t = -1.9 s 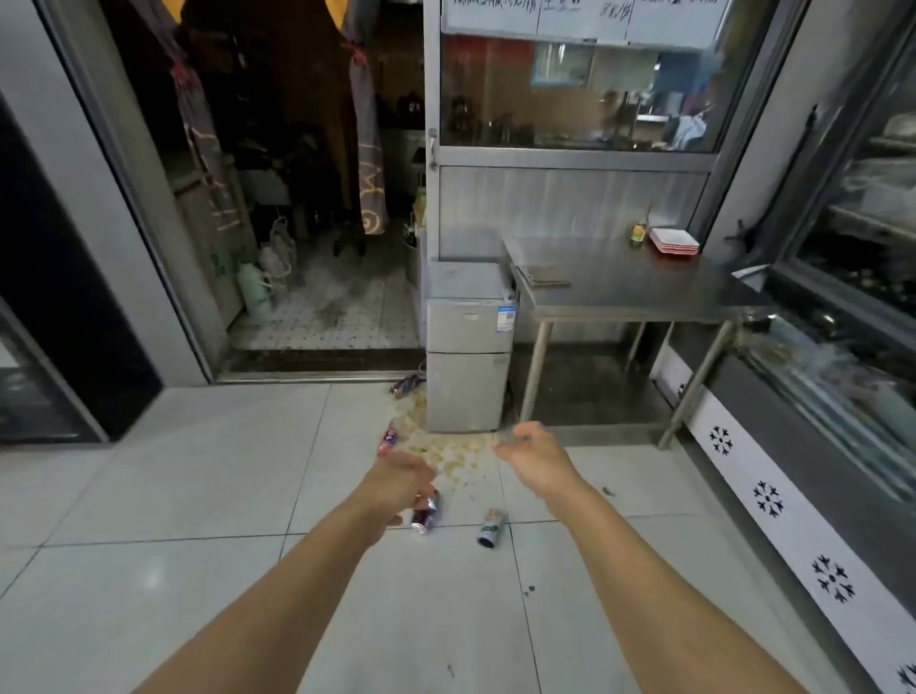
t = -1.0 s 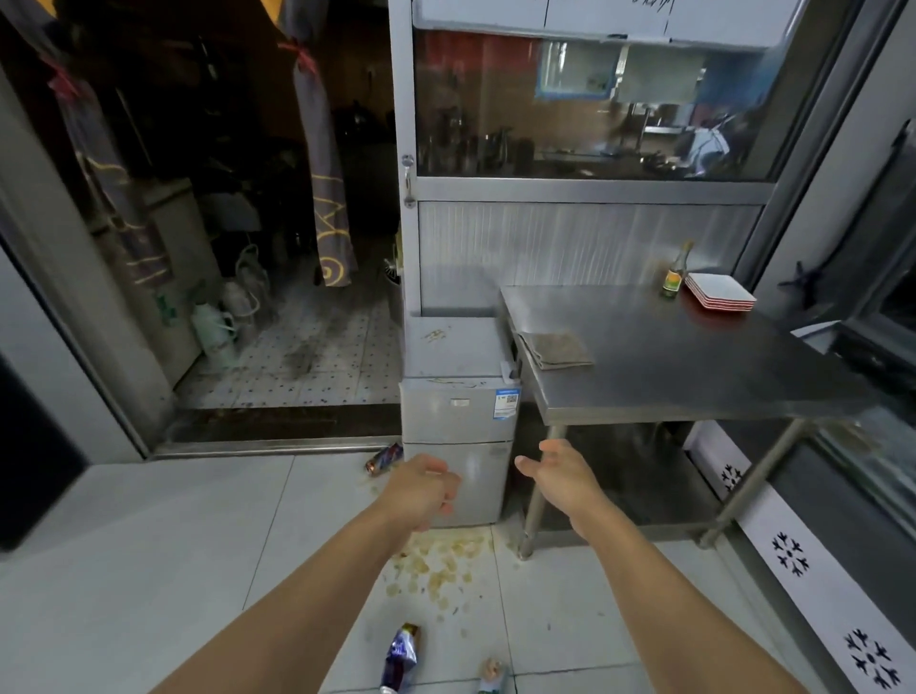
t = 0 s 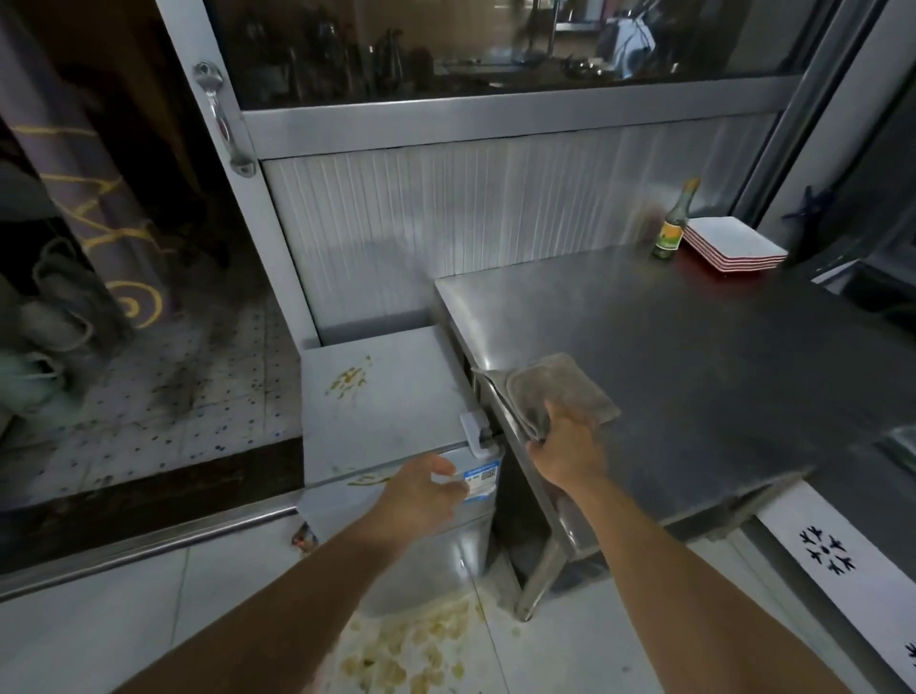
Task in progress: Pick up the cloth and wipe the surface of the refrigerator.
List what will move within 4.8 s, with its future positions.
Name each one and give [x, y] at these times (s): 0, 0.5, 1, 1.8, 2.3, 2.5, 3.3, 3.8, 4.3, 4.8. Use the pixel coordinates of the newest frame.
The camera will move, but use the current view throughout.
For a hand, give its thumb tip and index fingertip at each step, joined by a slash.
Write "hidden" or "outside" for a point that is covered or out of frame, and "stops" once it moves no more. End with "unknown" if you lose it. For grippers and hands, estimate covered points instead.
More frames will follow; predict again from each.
gray cleaning cloth: [557, 392] [545, 401] [334, 418] [241, 444] [344, 373] [355, 359] [405, 350] [431, 343] [386, 384] [357, 426]
left hand: [463, 481]/[458, 468] [439, 477]/[434, 468] [280, 441]/[268, 413] [171, 438]/[200, 376] [263, 378]/[273, 354] [281, 375]/[296, 353] [325, 370]/[345, 347] [324, 375]/[346, 348] [309, 396]/[331, 373] [300, 409]/[323, 387]
right hand: [531, 438]/[548, 397] [546, 408]/[535, 404] [318, 380]/[306, 373] [199, 455]/[236, 423] [328, 373]/[338, 350] [330, 372]/[349, 341] [376, 353]/[387, 335] [403, 348]/[416, 330] [359, 391]/[370, 370] [320, 455]/[334, 419]

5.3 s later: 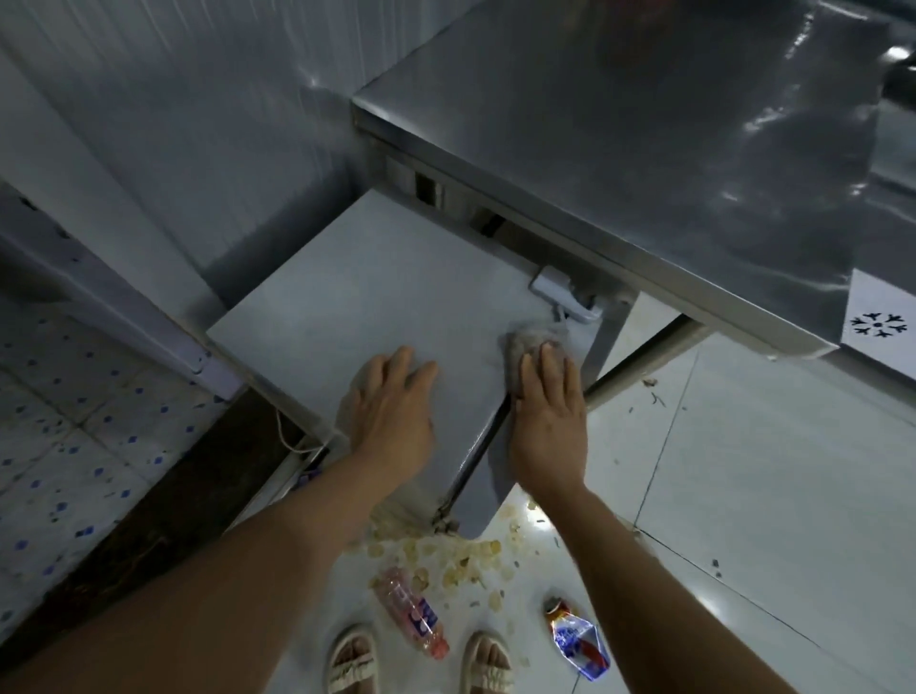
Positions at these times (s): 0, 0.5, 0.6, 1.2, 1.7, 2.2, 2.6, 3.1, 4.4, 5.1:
gray cleaning cloth: [537, 352] [558, 361] [551, 377] [583, 318] [578, 299] [579, 280] [551, 267] [485, 244] [378, 175] [365, 196]
left hand: [423, 407]/[431, 354] [458, 391]/[476, 339] [460, 386]/[477, 333] [458, 363]/[479, 316] [461, 342]/[479, 293] [445, 315]/[457, 267] [426, 305]/[440, 259] [407, 286]/[414, 239] [351, 283]/[341, 233] [300, 322]/[270, 274]
right hand: [523, 395]/[533, 349] [530, 406]/[554, 361] [520, 432]/[544, 383] [552, 357]/[582, 311] [562, 342]/[579, 294] [560, 310]/[583, 267] [535, 297]/[538, 258] [466, 264]/[471, 223] [368, 210]/[364, 173] [373, 231]/[362, 192]

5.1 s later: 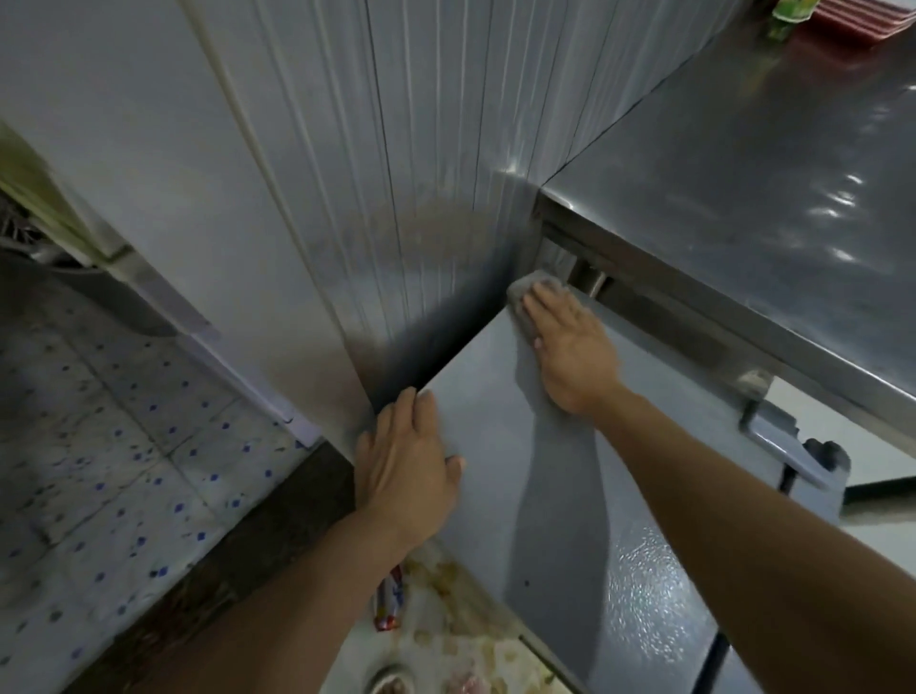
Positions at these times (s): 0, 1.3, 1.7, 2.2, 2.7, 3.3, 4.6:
gray cleaning cloth: [535, 293] [697, 535] [745, 552] [710, 538] [559, 475] [450, 440] [405, 485]
left hand: [459, 445]/[428, 382] [646, 580]/[630, 505] [645, 602]/[640, 519] [554, 593]/[553, 516] [447, 529]/[443, 466] [421, 510]/[377, 433] [350, 551]/[333, 470]
right hand: [540, 334]/[532, 287] [744, 601]/[712, 542] [768, 630]/[741, 566] [705, 600]/[703, 527] [555, 544]/[538, 475] [474, 488]/[447, 435] [441, 566]/[393, 502]

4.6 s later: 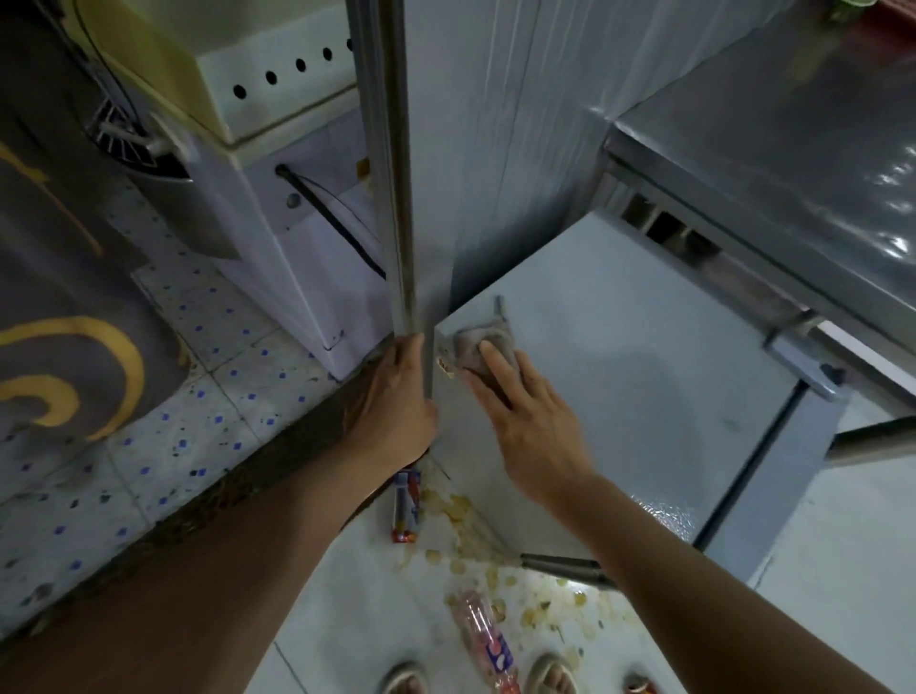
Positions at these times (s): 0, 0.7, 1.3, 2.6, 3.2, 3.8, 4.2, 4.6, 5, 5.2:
gray cleaning cloth: [477, 352] [545, 376] [707, 499] [741, 568] [723, 584] [661, 567] [685, 567] [572, 492] [523, 439] [507, 426]
left hand: [430, 394]/[420, 330] [482, 413]/[495, 340] [511, 468]/[545, 393] [490, 450]/[541, 405] [509, 428]/[539, 400] [494, 419]/[523, 390] [488, 412]/[519, 390] [460, 367]/[481, 336] [463, 358]/[479, 335] [443, 366]/[457, 340]
right hand: [500, 422]/[467, 362] [543, 439]/[530, 385] [663, 554]/[688, 489] [657, 583]/[740, 559] [670, 582]/[739, 584] [610, 543]/[652, 550] [646, 566]/[670, 569] [535, 503]/[553, 485] [502, 466]/[506, 435] [500, 462]/[491, 423]

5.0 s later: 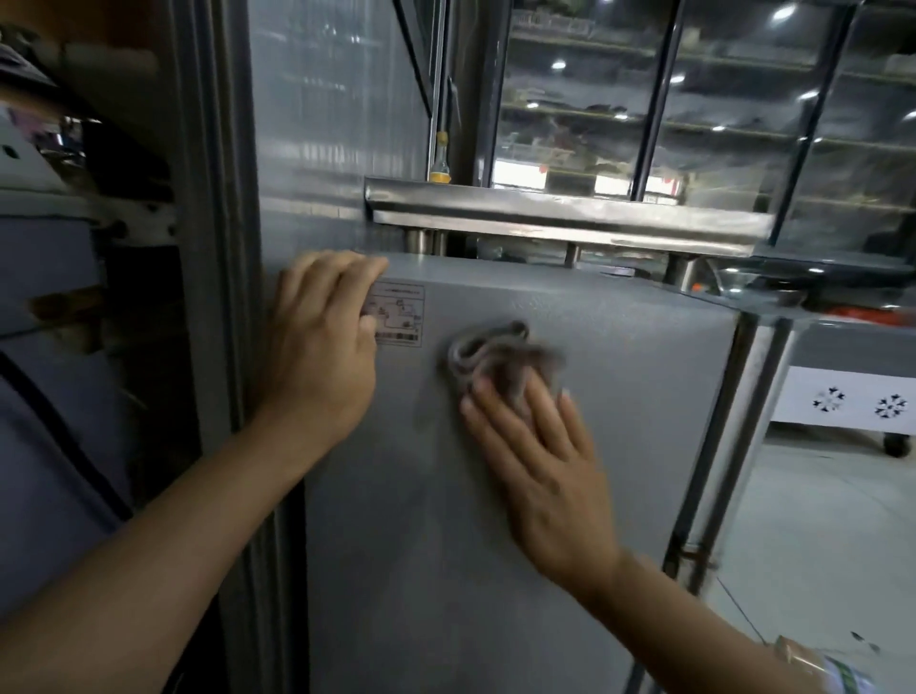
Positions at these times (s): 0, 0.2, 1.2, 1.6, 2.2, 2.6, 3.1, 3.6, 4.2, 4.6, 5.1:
gray cleaning cloth: [501, 365] [470, 372] [324, 285] [322, 429] [423, 365] [518, 396] [572, 492] [641, 598] [550, 632] [551, 492] [459, 527]
left hand: [356, 324]/[368, 265] [333, 345]/[346, 261] [300, 458]/[271, 368] [272, 546]/[242, 456] [342, 540]/[306, 451] [370, 558]/[321, 469] [445, 607]/[453, 497] [466, 642]/[499, 533] [444, 670]/[483, 566] outside/[389, 586] outside/[346, 605]
right hand: [501, 448]/[477, 387] [492, 449]/[447, 388] [352, 375]/[314, 311] [346, 508]/[311, 464] [426, 456]/[403, 400] [536, 462]/[507, 415] [601, 561]/[566, 501] [615, 673]/[620, 612] outside/[536, 642] [530, 567]/[527, 515] [468, 597]/[446, 543]

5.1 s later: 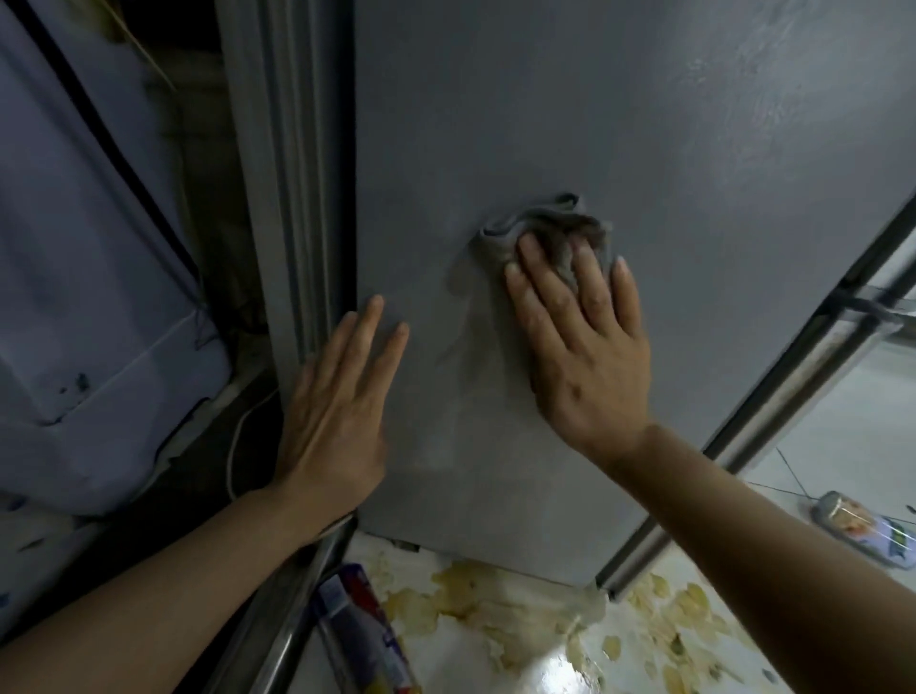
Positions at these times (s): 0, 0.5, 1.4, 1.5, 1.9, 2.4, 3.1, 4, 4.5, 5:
gray cleaning cloth: [547, 238] [473, 214] [370, 386] [370, 418] [395, 390] [418, 474] [546, 415] [597, 524] [593, 523] [558, 494]
left hand: [373, 427]/[399, 319] [375, 428]/[342, 334] [326, 456]/[314, 395] [322, 465]/[315, 403] [340, 475]/[336, 407] [389, 484]/[350, 400] [454, 521]/[442, 423] [463, 523]/[452, 427] [433, 558]/[442, 463] [408, 563]/[432, 471]
right hand: [542, 325]/[527, 254] [472, 305]/[449, 233] [391, 435]/[365, 408] [397, 470]/[370, 440] [431, 444]/[395, 410] [461, 510]/[444, 484] [587, 457]/[551, 429] [625, 565]/[592, 532] [612, 556]/[590, 527] [578, 520]/[562, 497]

